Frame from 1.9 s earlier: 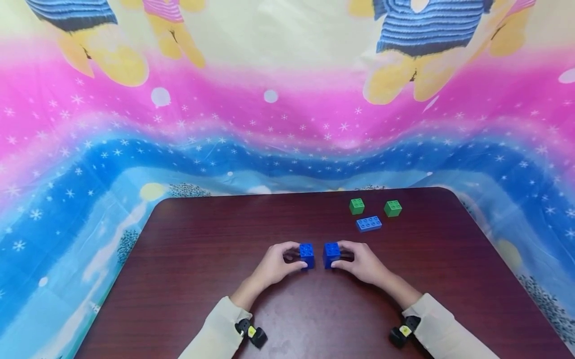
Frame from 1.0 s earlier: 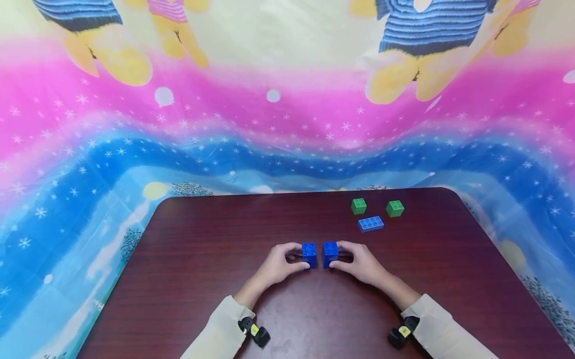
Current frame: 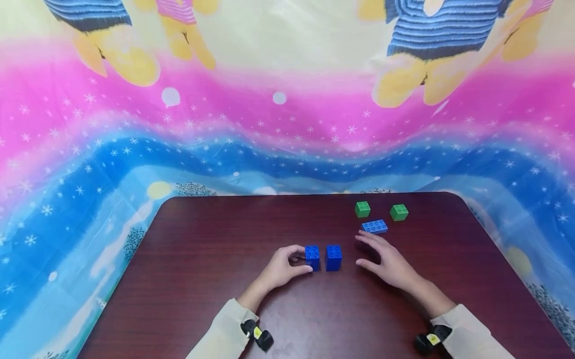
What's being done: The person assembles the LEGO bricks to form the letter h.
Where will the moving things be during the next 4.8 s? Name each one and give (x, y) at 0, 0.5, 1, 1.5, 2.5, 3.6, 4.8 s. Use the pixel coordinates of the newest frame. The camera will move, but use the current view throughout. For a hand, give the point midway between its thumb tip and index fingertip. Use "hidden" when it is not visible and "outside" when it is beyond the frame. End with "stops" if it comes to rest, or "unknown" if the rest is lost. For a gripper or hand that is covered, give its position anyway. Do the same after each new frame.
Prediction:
light blue 2x4 LEGO brick: (375, 226) (375, 226) (375, 226) (374, 227) (374, 231) (379, 235) (358, 238)
right hand: (360, 250) (377, 236) (382, 229) (382, 227) (386, 232) (390, 237) (368, 239)

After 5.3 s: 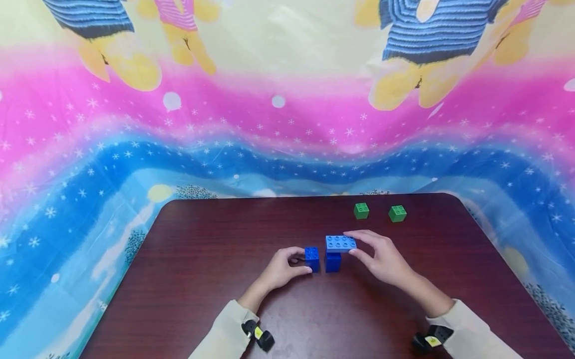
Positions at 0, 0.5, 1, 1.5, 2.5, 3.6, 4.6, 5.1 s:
light blue 2x4 LEGO brick: (341, 243) (325, 249) (320, 250) stops
left hand: (313, 264) (313, 263) (314, 264) (314, 263) (314, 260) (313, 251) stops
right hand: (350, 244) (333, 249) (328, 251) stops

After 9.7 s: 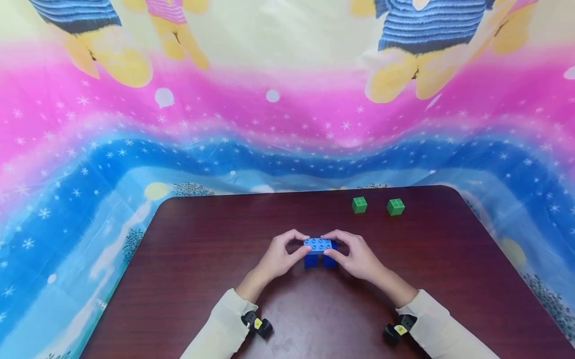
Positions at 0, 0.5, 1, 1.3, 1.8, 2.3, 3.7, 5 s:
right hand: (325, 246) (327, 246) (327, 246) (337, 243) (369, 231) (395, 213) (401, 201) (401, 214)

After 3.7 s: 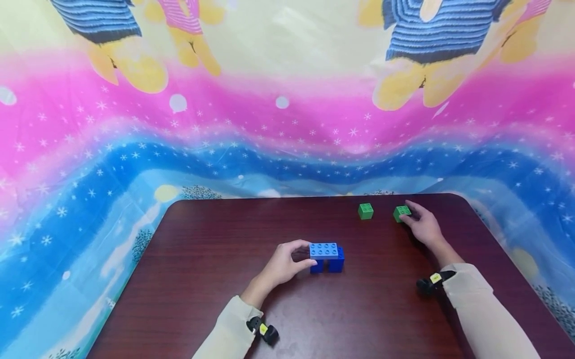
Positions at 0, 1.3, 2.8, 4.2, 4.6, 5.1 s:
green 2x2 LEGO brick: (402, 213) (404, 224) (390, 226) (356, 234) (342, 240) (327, 242)
right hand: (408, 208) (407, 220) (393, 224) (357, 234) (342, 240) (327, 242)

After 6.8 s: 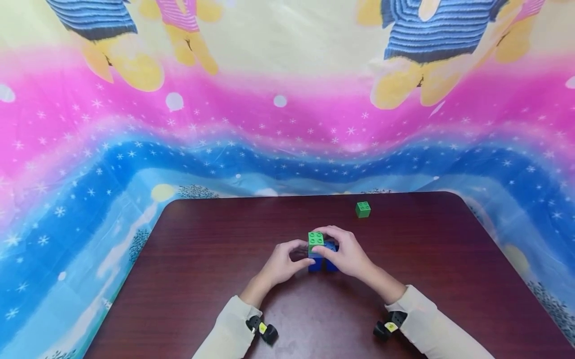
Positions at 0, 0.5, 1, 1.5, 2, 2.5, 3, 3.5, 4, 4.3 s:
right hand: (315, 242) (315, 243) (314, 243) (314, 245) (314, 245) (316, 243) (335, 237) (352, 233) (358, 233) (361, 231)

